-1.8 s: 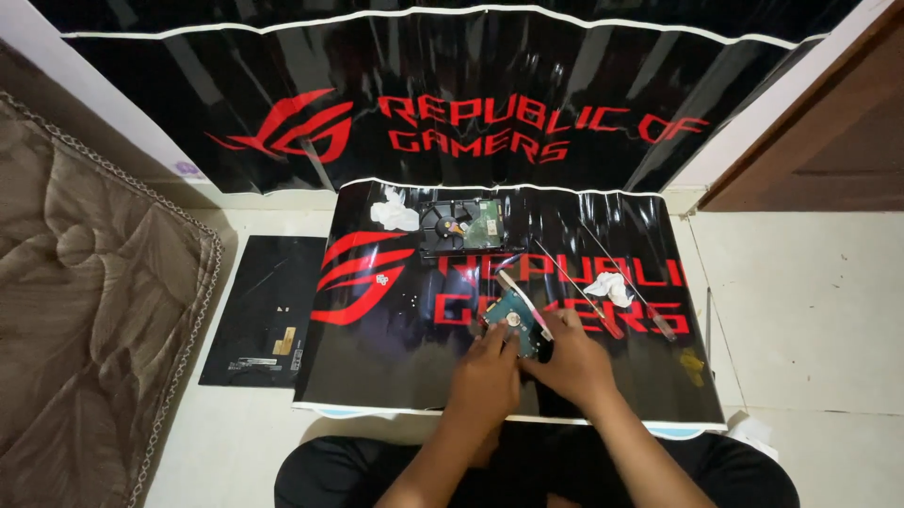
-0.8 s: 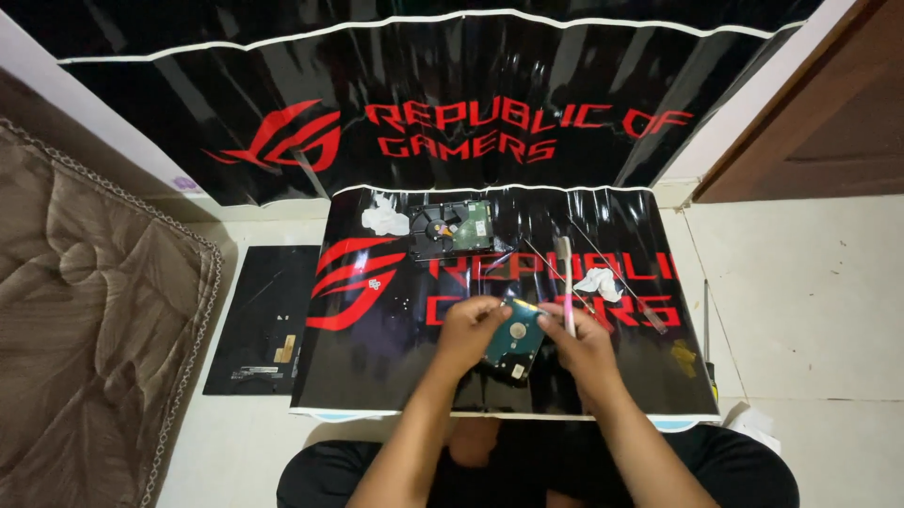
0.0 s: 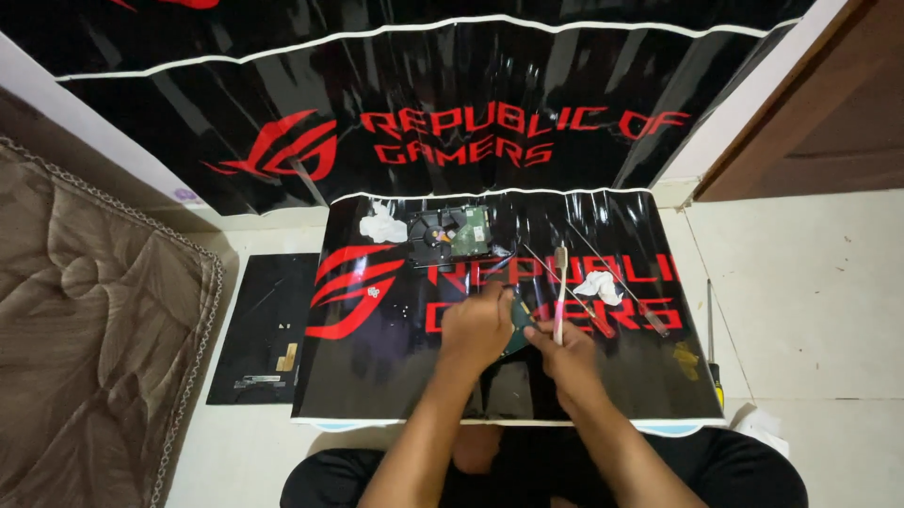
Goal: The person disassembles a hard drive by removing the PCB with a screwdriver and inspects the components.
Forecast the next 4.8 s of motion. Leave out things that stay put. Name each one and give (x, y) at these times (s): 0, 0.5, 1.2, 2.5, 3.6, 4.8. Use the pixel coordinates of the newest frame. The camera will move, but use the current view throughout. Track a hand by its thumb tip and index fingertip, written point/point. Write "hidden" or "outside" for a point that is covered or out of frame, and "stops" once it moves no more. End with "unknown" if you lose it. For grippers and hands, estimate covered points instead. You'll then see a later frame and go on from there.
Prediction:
small hard drive with teal circuit board: (518, 329) (511, 330) (510, 325) (510, 338) (498, 340) (495, 335)
pink and white toothbrush: (561, 299) (553, 307) (565, 315) (559, 294) (543, 334) (535, 319)
left hand: (512, 293)/(501, 296) (512, 281)/(501, 298) (483, 290)/(495, 302) (520, 326)/(515, 311) (499, 324)/(494, 321) (492, 320)/(489, 311)
right hand: (527, 330)/(534, 331) (513, 337)/(526, 335) (519, 341)/(528, 338) (522, 320)/(530, 325) (569, 372)/(551, 332) (567, 370)/(547, 322)

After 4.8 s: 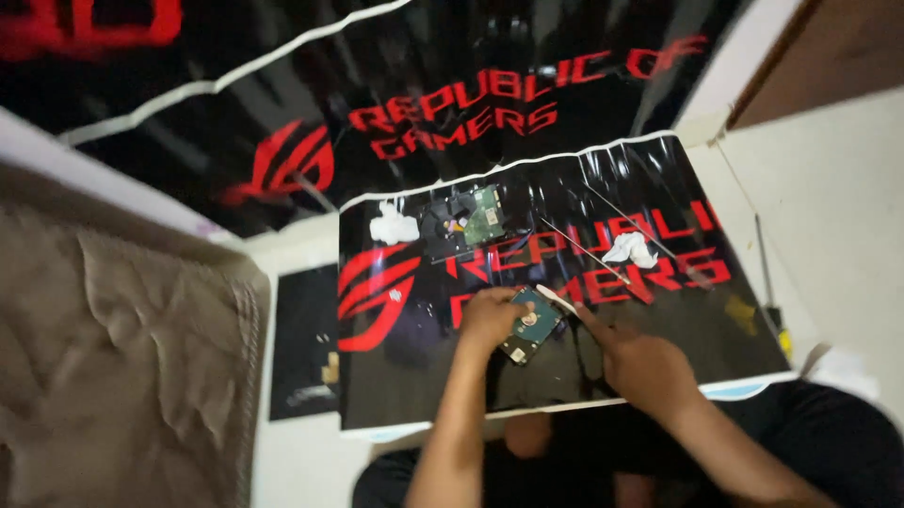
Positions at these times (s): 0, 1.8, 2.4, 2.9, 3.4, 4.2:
small hard drive with teal circuit board: (530, 326) (551, 313) (543, 310) stops
pink and white toothbrush: (569, 306) (598, 276) (581, 269) (580, 272) (582, 284) (574, 333)
left hand: (525, 311)/(520, 302) (179, 352)/(216, 299) (308, 445)/(315, 405) unknown
right hand: (611, 355)/(583, 307) (556, 303)/(567, 317) (568, 305)/(566, 314) (556, 313)/(576, 312) (565, 325)/(584, 328) (623, 373)/(591, 341)

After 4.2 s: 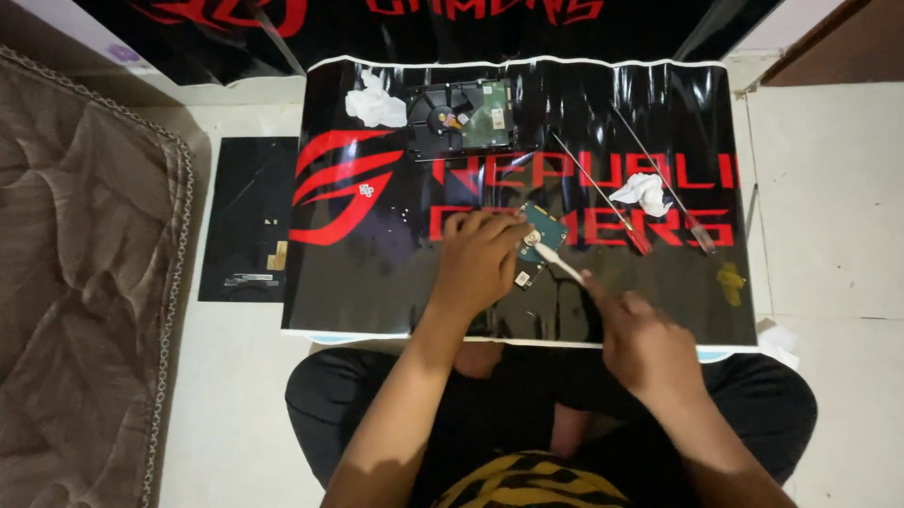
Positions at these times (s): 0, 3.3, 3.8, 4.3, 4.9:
pink and white toothbrush: (569, 271) (560, 226) (566, 234) (563, 234) (572, 227)
right hand: (612, 321)/(586, 282) (589, 280)/(575, 232) (593, 289)/(580, 242) (598, 283)/(575, 237) (605, 270)/(581, 238)

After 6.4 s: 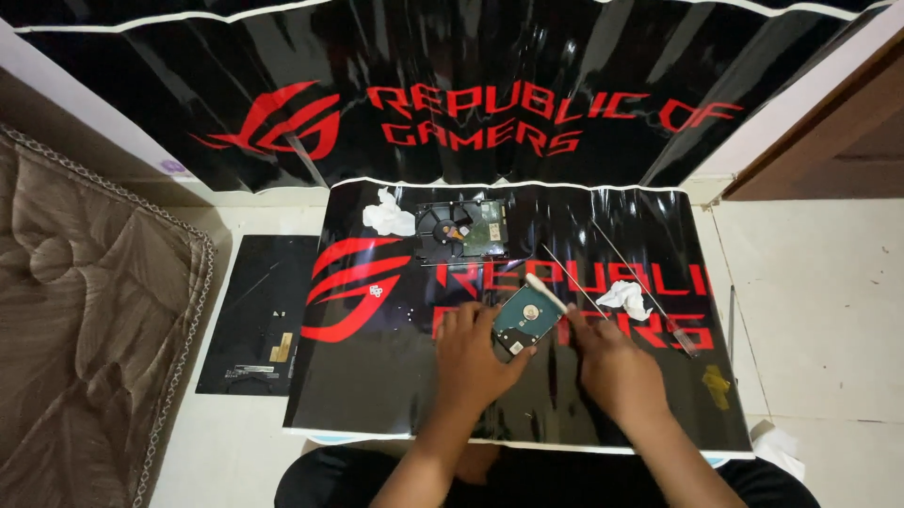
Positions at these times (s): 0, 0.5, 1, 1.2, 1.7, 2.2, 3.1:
pink and white toothbrush: (559, 305) (551, 309) (555, 305) (542, 313) (523, 327) (556, 315) (575, 332)
left hand: (530, 349)/(500, 308) (529, 346)/(499, 308) (527, 346)/(498, 307) (524, 342)/(463, 284) (526, 338)/(456, 281) (525, 339)/(499, 299) (522, 344)/(501, 303)
right hand: (591, 348)/(576, 310) (581, 360)/(563, 317) (583, 346)/(570, 308) (578, 362)/(555, 319) (561, 368)/(537, 328) (588, 366)/(568, 318) (606, 384)/(590, 334)

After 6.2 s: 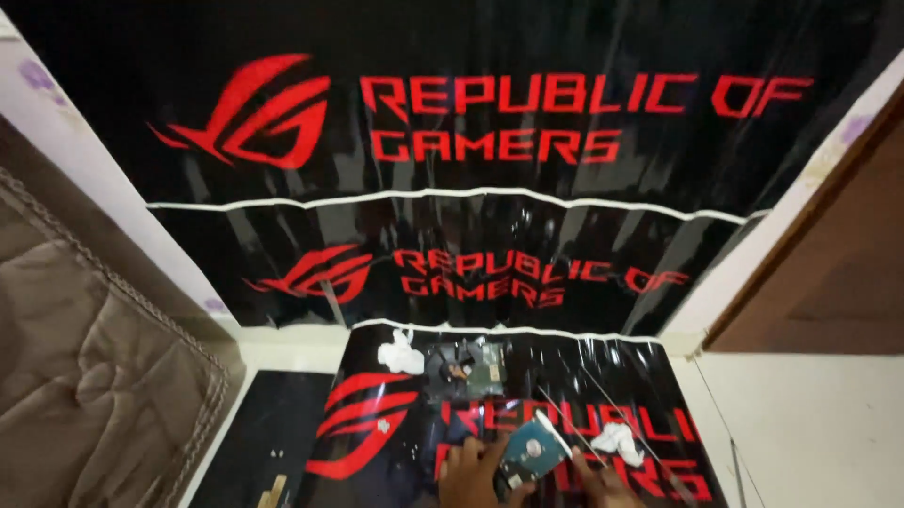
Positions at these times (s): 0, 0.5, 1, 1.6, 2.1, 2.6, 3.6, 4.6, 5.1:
small hard drive with teal circuit board: (530, 454) (529, 433) (525, 425) (526, 430) (528, 430) (524, 428) (524, 429) (524, 429) (534, 427)
pink and white toothbrush: (564, 444) (554, 416) (544, 413) (546, 449) (546, 463) (564, 462) (567, 456) (593, 438) (589, 473)
left hand: (530, 487)/(510, 434) (526, 461)/(506, 414) (525, 457)/(503, 412) (526, 459)/(500, 417) (529, 459)/(501, 416) (526, 461)/(498, 418) (526, 461)/(497, 418) (526, 461)/(498, 419) (543, 462)/(508, 404)
right hand: (591, 496)/(576, 457) (595, 475)/(577, 430) (592, 476)/(572, 429) outside/(577, 463) outside/(576, 474) outside/(585, 477) outside/(585, 464) outside/(618, 452) (611, 504)/(611, 465)

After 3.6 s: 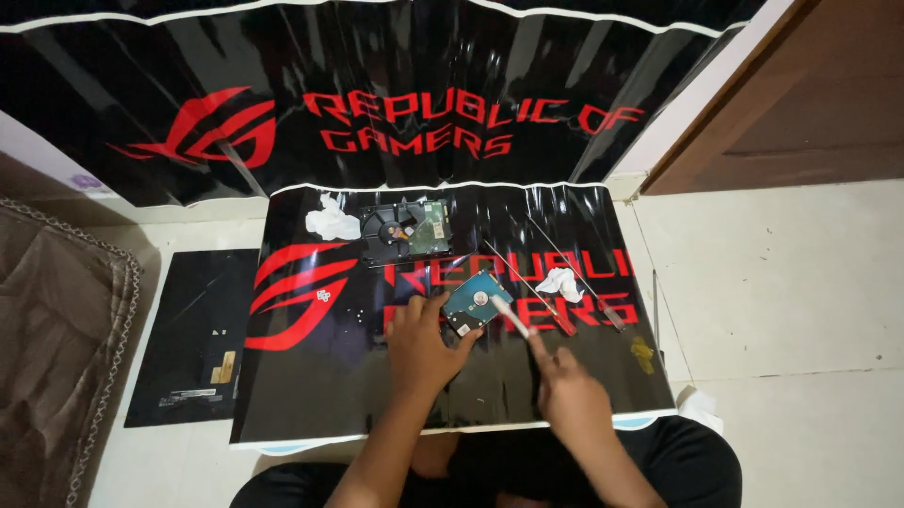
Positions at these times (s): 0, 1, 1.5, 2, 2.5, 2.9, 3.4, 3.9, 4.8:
small hard drive with teal circuit board: (475, 303) (474, 304) (484, 301) (479, 306) (483, 347) (480, 345) (486, 333) (485, 333) (480, 345)
pink and white toothbrush: (523, 330) (551, 310) (547, 346) (557, 358) (570, 353) stops
left hand: (477, 333)/(446, 296) (478, 333)/(447, 296) (493, 331)/(456, 281) (500, 327)/(460, 289) (475, 324)/(463, 314) (470, 320)/(460, 318) (467, 309)/(466, 326) (468, 318)/(466, 337) (469, 325)/(465, 334)
right hand: (551, 375)/(534, 329) (576, 368)/(567, 315) (558, 361)/(559, 327) (516, 345)/(510, 340) (492, 328)/(492, 328) (488, 322)/(489, 329) (486, 318)/(479, 330) (499, 303)/(490, 310) (485, 307)/(497, 327)

